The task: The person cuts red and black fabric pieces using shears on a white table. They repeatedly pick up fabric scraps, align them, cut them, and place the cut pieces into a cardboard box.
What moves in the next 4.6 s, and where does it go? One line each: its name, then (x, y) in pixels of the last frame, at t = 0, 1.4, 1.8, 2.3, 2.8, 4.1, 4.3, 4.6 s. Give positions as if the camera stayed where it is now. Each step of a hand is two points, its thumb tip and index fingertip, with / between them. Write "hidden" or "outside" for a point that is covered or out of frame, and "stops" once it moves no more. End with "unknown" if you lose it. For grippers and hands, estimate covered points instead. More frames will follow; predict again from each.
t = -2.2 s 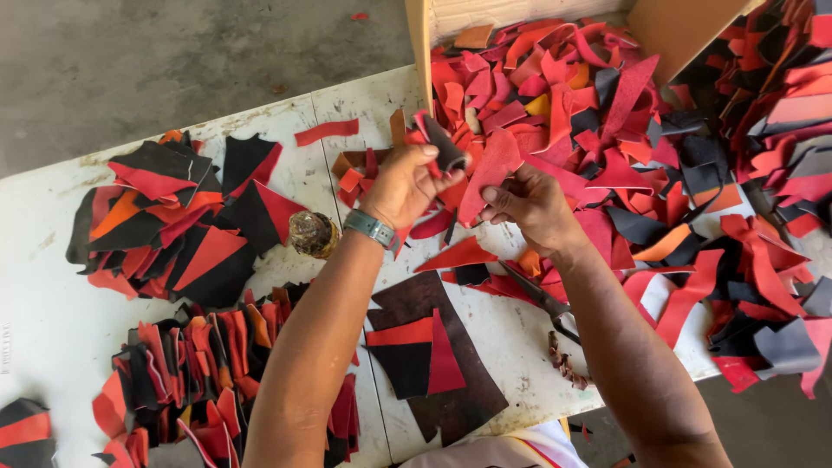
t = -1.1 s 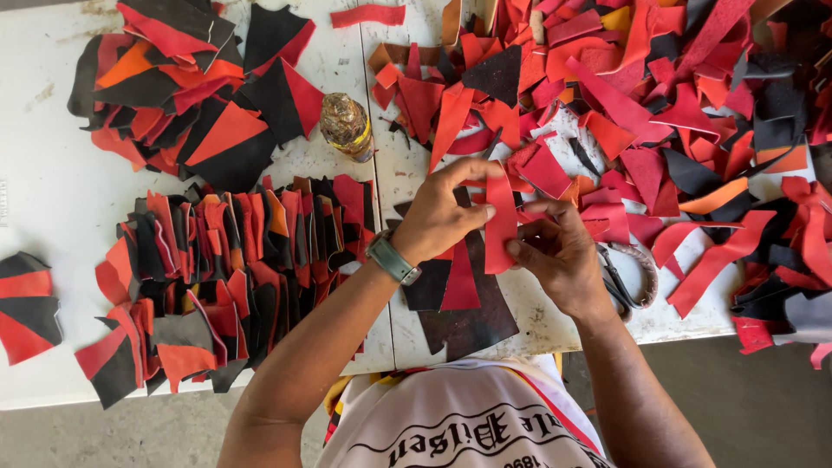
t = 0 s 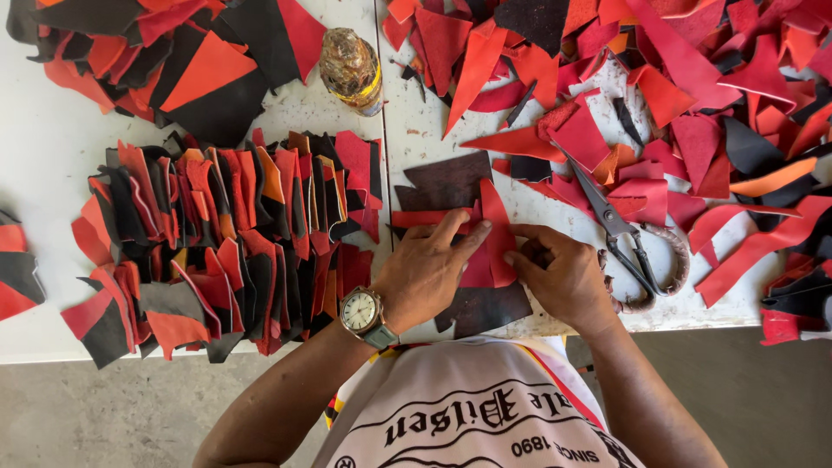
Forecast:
red, black and crimson patchwork piece: (462, 254) (416, 230) (414, 228) (414, 228) (435, 232) (465, 236) stops
long red fabric strip: (498, 234) (485, 228) (478, 189) (493, 233) (494, 234) (493, 84) hidden hidden
black triangular scrap: (533, 18) (533, 18) (533, 18) (533, 18) (533, 18) (533, 18) (533, 18) (474, 17)
left hand: (459, 265)/(485, 222) (465, 268)/(468, 224) (498, 234)/(478, 210) (453, 220)/(480, 219) (449, 257)/(475, 219) (484, 185)/(495, 154) (557, 78)/(587, 24) (470, 88)/(474, 67)
right hand: (509, 253)/(516, 229) (506, 231)/(506, 201) (503, 210)/(492, 186) (507, 211)/(497, 190) (499, 201)/(498, 193) (663, 84)/(672, 72) (624, 75)/(669, 15) (625, 23)/outside

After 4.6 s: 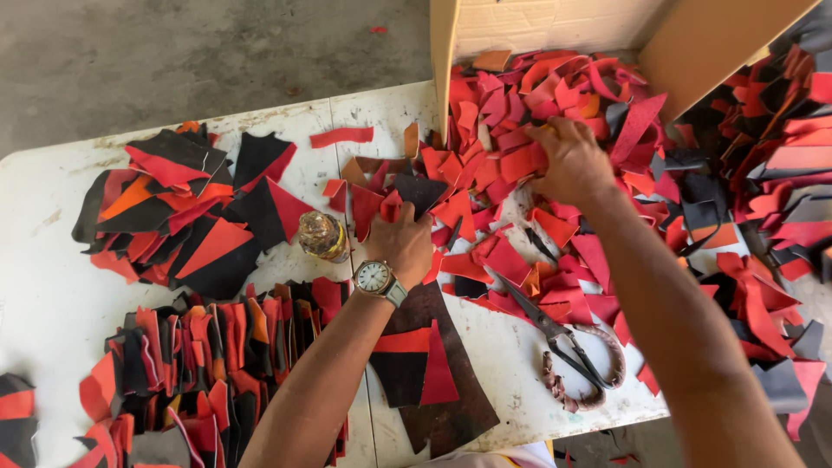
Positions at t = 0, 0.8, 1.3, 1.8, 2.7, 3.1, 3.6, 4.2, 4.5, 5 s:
bunch of red, orange and black scraps: (524, 159) (579, 128) (599, 145) (582, 138) (514, 141) (499, 150) (454, 190) (464, 198) (465, 201) (464, 214)
crimson triangular scrap: hidden hidden hidden hidden hidden hidden hidden (554, 219) (536, 302) (476, 354)
left hand: (423, 240)/(424, 224) (530, 151)/(522, 129) (445, 159)/(449, 132) (475, 156)/(474, 130) (471, 167)/(462, 139) (453, 167)/(460, 148) (432, 192)/(421, 165) (441, 193)/(431, 168) (446, 201)/(437, 175) (439, 267)/(435, 239)
right hand: (530, 184)/(529, 124) (611, 124)/(598, 126) (591, 160)/(584, 149) (585, 135)/(576, 119) (537, 142)/(526, 133) (550, 155)/(549, 136) (519, 246)/(516, 214) (569, 230)/(569, 215) (544, 308)/(553, 275) (501, 373)/(507, 356)

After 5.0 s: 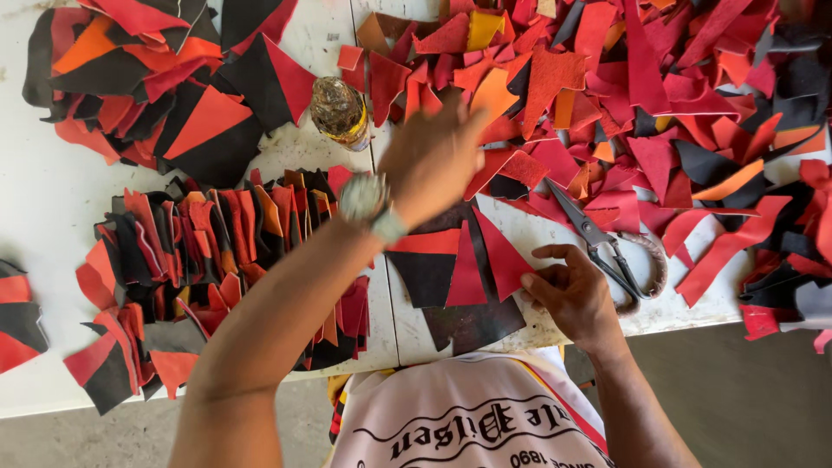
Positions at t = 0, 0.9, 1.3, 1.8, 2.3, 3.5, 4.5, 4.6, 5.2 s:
crimson triangular scrap: (502, 257) (604, 180) hidden hidden hidden hidden hidden hidden hidden
red triangular scrap: hidden hidden hidden hidden hidden hidden outside outside (702, 81)
left hand: (473, 159)/(473, 122) (468, 235)/(471, 212) (547, 103)/(558, 70) (458, 124)/(456, 126) (629, 228)/(686, 133) outside (525, 5)/(527, 4) (526, 1)/(519, 3) (521, 16)/(501, 7)
right hand: (528, 278)/(534, 261) (642, 183)/(647, 169) (682, 123)/(689, 112) (651, 21)/outside (602, 298)/(623, 253) (629, 179)/(701, 94) (785, 41)/(758, 37) (791, 43)/(768, 38) (738, 91)/(717, 69)

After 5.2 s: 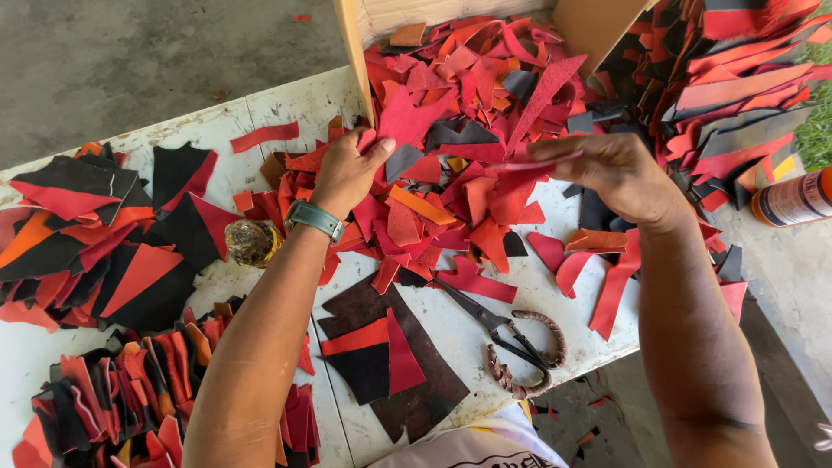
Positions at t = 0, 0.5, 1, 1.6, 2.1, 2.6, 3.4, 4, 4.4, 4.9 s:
red, black and crimson patchwork piece: (374, 356) (374, 356) (374, 356) (374, 356) (374, 356) (374, 356) (374, 356) (380, 367) (410, 351) (392, 339)
red triangular scrap: (533, 165) (510, 164) (491, 163) (483, 192) (452, 288) (454, 310) (447, 323) (423, 327) (480, 317) (468, 313)
left hand: (394, 141)/(382, 134) (424, 166)/(416, 135) (485, 174)/(481, 156) (489, 189)/(475, 157) (421, 270)/(428, 231) (439, 281)/(452, 255) (437, 291)/(440, 266) (387, 363)/(392, 343) (420, 334)/(420, 335) (367, 340)/(355, 335)
right hand: (559, 168)/(540, 155) (462, 201)/(474, 165) (503, 162)/(490, 160) (491, 186)/(492, 180) (484, 301)/(480, 259) (472, 339)/(475, 283) (459, 352)/(449, 335) (446, 357)/(431, 326) (487, 326)/(483, 306) (460, 348)/(458, 320)

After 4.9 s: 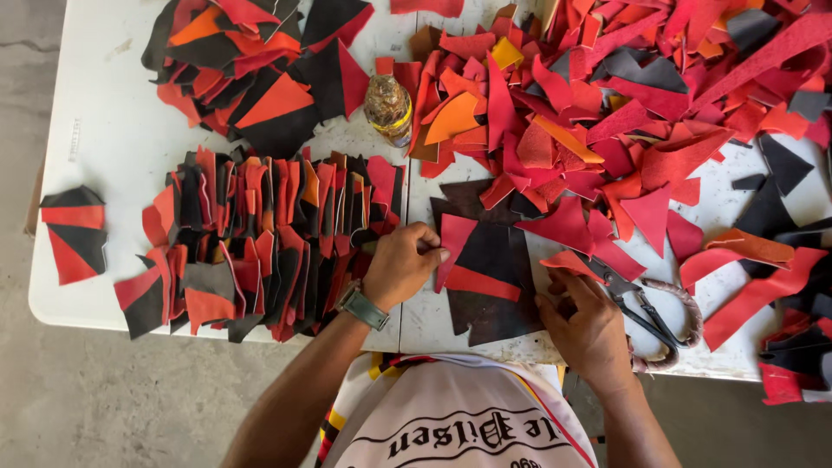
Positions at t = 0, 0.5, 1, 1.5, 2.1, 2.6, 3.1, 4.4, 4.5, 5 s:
red, black and crimson patchwork piece: (481, 259) (476, 259) (475, 279) (472, 261) (472, 261) (472, 261) (472, 261) (483, 262) (485, 262) (474, 258)
red triangular scrap: (571, 265) (586, 249) (585, 251) (573, 252) stops
left hand: (450, 252)/(440, 243) (446, 254)/(430, 230) (445, 281)/(425, 254) (446, 262)/(418, 231) (441, 252)/(419, 217) (445, 256)/(422, 223) (445, 257)/(424, 225) (492, 288)/(482, 275) (498, 286)/(486, 264) (498, 302)/(497, 282)
right hand: (542, 297)/(552, 269) (538, 312)/(564, 256) (542, 310)/(564, 258) (515, 344)/(561, 282) (514, 340)/(554, 281) (514, 339)/(550, 281) (515, 340)/(548, 282) (512, 348)/(518, 324) stops

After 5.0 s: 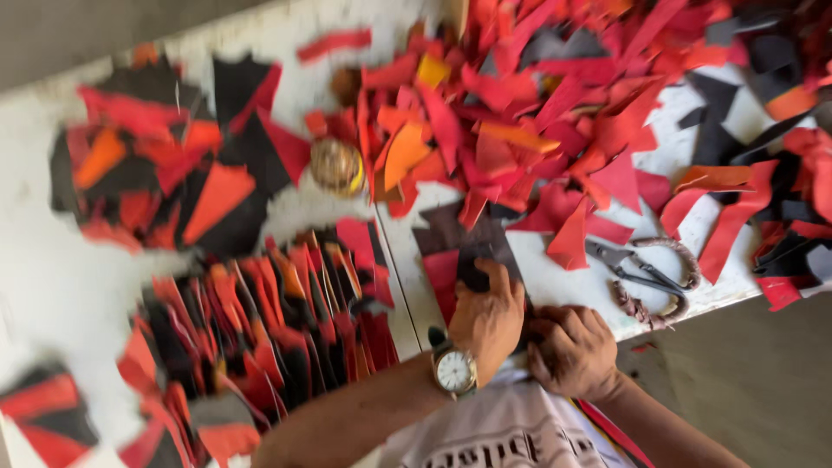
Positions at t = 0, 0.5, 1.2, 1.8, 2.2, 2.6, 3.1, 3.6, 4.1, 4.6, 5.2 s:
metal shears with wrapped handles: (611, 257) (611, 257) (609, 256) (725, 284) (583, 272) (579, 221) (550, 228) (554, 239) (549, 243) (612, 233) (623, 242)
red, black and crimson patchwork piece: (468, 273) (472, 279) (471, 285) (471, 285) (486, 295) (496, 231) (472, 104) (489, 115) (484, 118) (471, 218) (453, 269)
left hand: (504, 303)/(496, 283) (473, 306)/(475, 273) (408, 315)/(394, 303) (458, 292)/(415, 255) (463, 285)/(442, 269) (478, 286)/(456, 234) (496, 148)/(495, 142) (513, 162)/(509, 155) (508, 162)/(507, 158) (456, 236)/(446, 212) (426, 284)/(414, 260)
right hand: (532, 346)/(533, 323) (514, 342)/(518, 324) (634, 291)/(637, 253) (669, 315)/(698, 317) (555, 301)/(557, 281) (521, 250)/(548, 236) (525, 246)/(517, 234) (517, 233)/(523, 242) (512, 237)/(519, 253) (590, 249)/(576, 261) (615, 257)/(596, 264)

